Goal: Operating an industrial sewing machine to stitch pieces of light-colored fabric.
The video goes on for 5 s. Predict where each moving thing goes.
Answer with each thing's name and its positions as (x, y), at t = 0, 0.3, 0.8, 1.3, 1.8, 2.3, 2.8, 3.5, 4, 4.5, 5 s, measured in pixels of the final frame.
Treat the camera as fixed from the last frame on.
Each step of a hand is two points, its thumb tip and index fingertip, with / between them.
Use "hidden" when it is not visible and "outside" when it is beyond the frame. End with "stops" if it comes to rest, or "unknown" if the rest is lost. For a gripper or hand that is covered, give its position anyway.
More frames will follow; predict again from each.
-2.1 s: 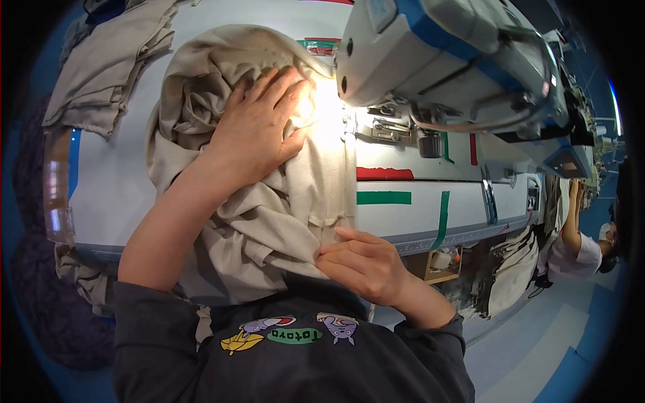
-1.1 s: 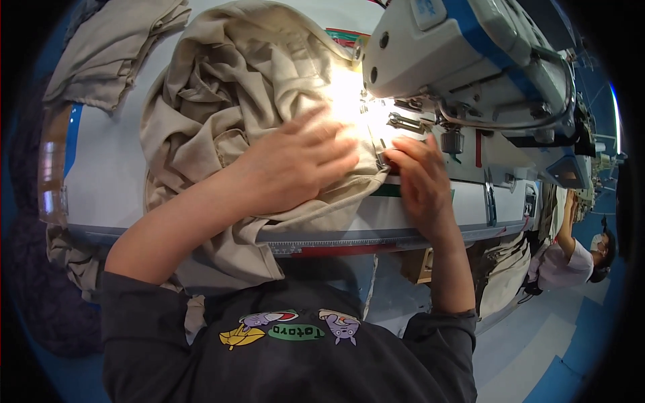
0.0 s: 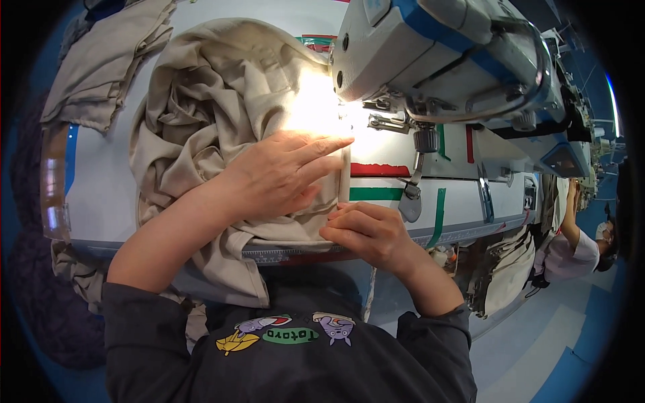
beige fabric garment: (237, 141) (234, 131) (237, 125) (233, 109) (231, 95) (233, 93) (221, 100) (199, 142) (195, 160) (170, 200) (163, 272)
left hand: (308, 185)/(344, 159) (313, 173)/(349, 146) (317, 195)/(347, 158) (314, 167)/(350, 140) (313, 139)/(330, 125) (311, 130)/(333, 118) (315, 136)/(337, 125) (127, 123)/(134, 99) (156, 225)/(145, 198) (154, 282)/(153, 270) (68, 127)/(73, 103)
right hand: (339, 237)/(328, 231) (339, 239)/(327, 227) (341, 225)/(333, 216) (342, 202)/(335, 193) (335, 178)/(328, 165) (420, 139)/(421, 127) (386, 135)/(393, 117) (251, 288)/(238, 282) (357, 184)/(351, 168) (300, 206)/(281, 167) (296, 230)/(282, 203)

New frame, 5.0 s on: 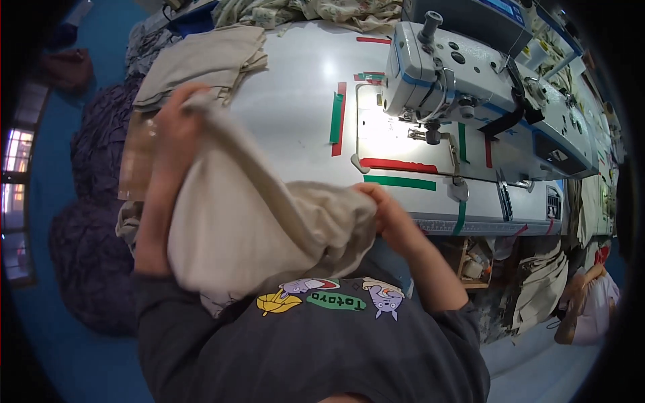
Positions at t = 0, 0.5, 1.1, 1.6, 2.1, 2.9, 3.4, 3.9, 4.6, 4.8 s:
beige fabric garment: (257, 217) (332, 189) (307, 162) (311, 158) (315, 157) (327, 147) (327, 142) (329, 141) (335, 152) (348, 148)
left hand: (200, 106)/(205, 91) (320, 123)/(318, 107) (357, 135)/(364, 122) (359, 193)/(378, 163) (370, 189)/(383, 162) (376, 160)/(392, 134) (377, 152)/(390, 134) (377, 153)/(390, 134) (369, 142)/(380, 126) (347, 157)/(364, 142)
right hand: (357, 204)/(349, 187) (442, 191)/(438, 167) (361, 209)/(349, 199) (420, 197)/(425, 187) (392, 186)/(385, 164) (403, 159)/(394, 147) (445, 138)/(436, 129) (426, 150)/(432, 134) (407, 225)/(419, 173) (398, 236)/(400, 213)

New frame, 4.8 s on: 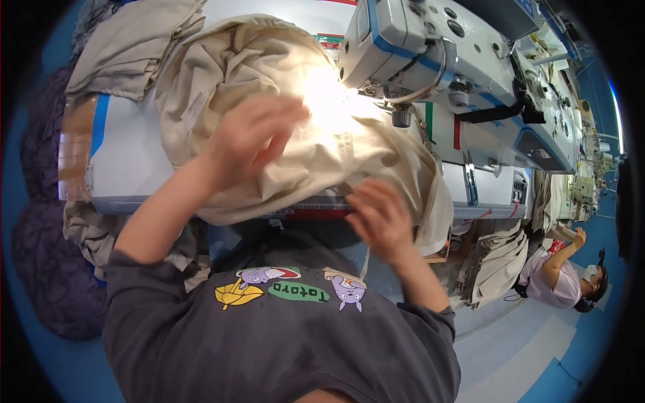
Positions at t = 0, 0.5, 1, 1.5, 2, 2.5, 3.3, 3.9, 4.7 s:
beige fabric garment: (287, 121) (285, 98) (292, 132) (287, 138) (286, 134) (286, 137) (286, 118) (277, 106) (273, 84)
left hand: (285, 135)/(305, 117) (294, 158)/(312, 132) (274, 210)/(279, 201) (300, 212)/(312, 206) (309, 222)/(324, 212) (317, 62)/(323, 42) (329, 35)/(312, 34) (318, 28)/(305, 20) (312, 190)/(344, 161)
right hand: (349, 219)/(351, 195) (344, 151)/(342, 143) (343, 210)/(344, 206) (349, 215)/(345, 210) (327, 214)/(324, 187) (339, 201)/(331, 191) (348, 174)/(338, 161) (324, 165)/(318, 153) (332, 173)/(329, 164)

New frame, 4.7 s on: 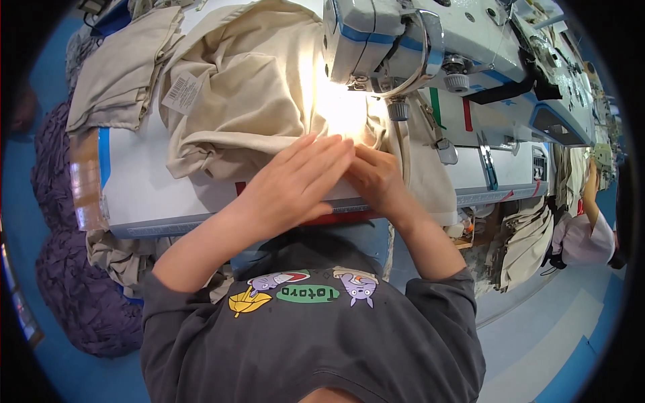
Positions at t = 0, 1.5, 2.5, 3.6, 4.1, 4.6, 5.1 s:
beige fabric garment: (267, 91) (261, 84) (258, 77) (250, 66) stops
left hand: (322, 194)/(351, 162) (335, 151)/(336, 139) (325, 139)/(338, 125) (331, 133)/(336, 110) (333, 135)/(334, 113) (332, 134)/(334, 115) (332, 129)/(337, 102)
right hand: (342, 174)/(337, 165) (361, 145)/(356, 137) (357, 140)/(347, 122) (393, 104)/(397, 103) (388, 107)/(400, 93) (393, 109)/(404, 90) (388, 102)/(401, 88)

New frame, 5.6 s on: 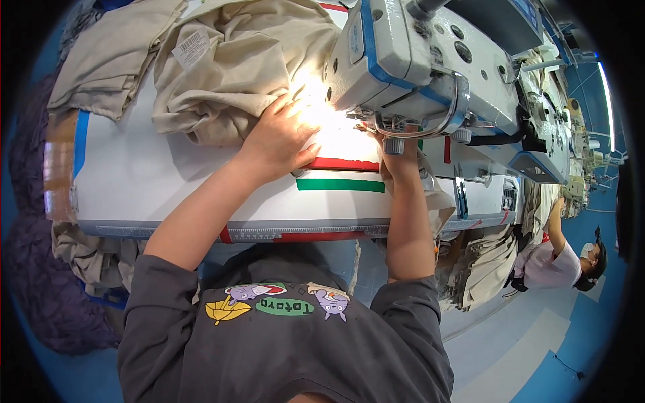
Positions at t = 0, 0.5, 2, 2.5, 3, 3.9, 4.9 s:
beige fabric garment: hidden hidden (118, 265) (122, 200) (192, 146) (182, 168) (233, 220)
left hand: (315, 147)/(324, 121) (315, 145)/(318, 127) (82, 258)/(87, 253) (41, 153)/(44, 126) (153, 123)/(127, 98) (142, 209)/(137, 197) (263, 355)/(284, 327)
right hand: (361, 128)/(388, 107) (374, 123)/(387, 110) (321, 191)/(314, 183) (299, 191)/(291, 183) (238, 177)/(220, 147) (210, 205)/(193, 202) (219, 145)/(229, 100)

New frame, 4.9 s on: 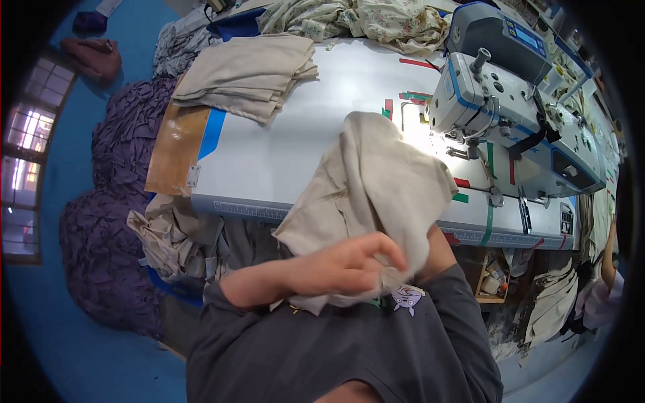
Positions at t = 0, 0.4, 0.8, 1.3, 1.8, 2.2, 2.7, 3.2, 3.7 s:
beige fabric garment: (368, 196) (327, 177) (353, 135) (352, 142) (297, 141) (275, 126) (262, 132) (292, 149) (294, 139)
left hand: (387, 282)/(402, 270) (224, 136)/(226, 137) (332, 214)/(329, 177) (311, 193)/(322, 177) (157, 163)/(149, 155) (131, 173)/(132, 167) (165, 213)/(162, 201) (368, 148)/(369, 131) (328, 39)/(341, 33)
right hand: (351, 154)/(359, 124) (419, 153)/(400, 126) (386, 76)/(365, 69) (380, 169)/(361, 154) (387, 64)/(387, 51) (406, 74)/(378, 48) (380, 99)/(369, 93) (386, 116)/(380, 109) (307, 180)/(307, 179)

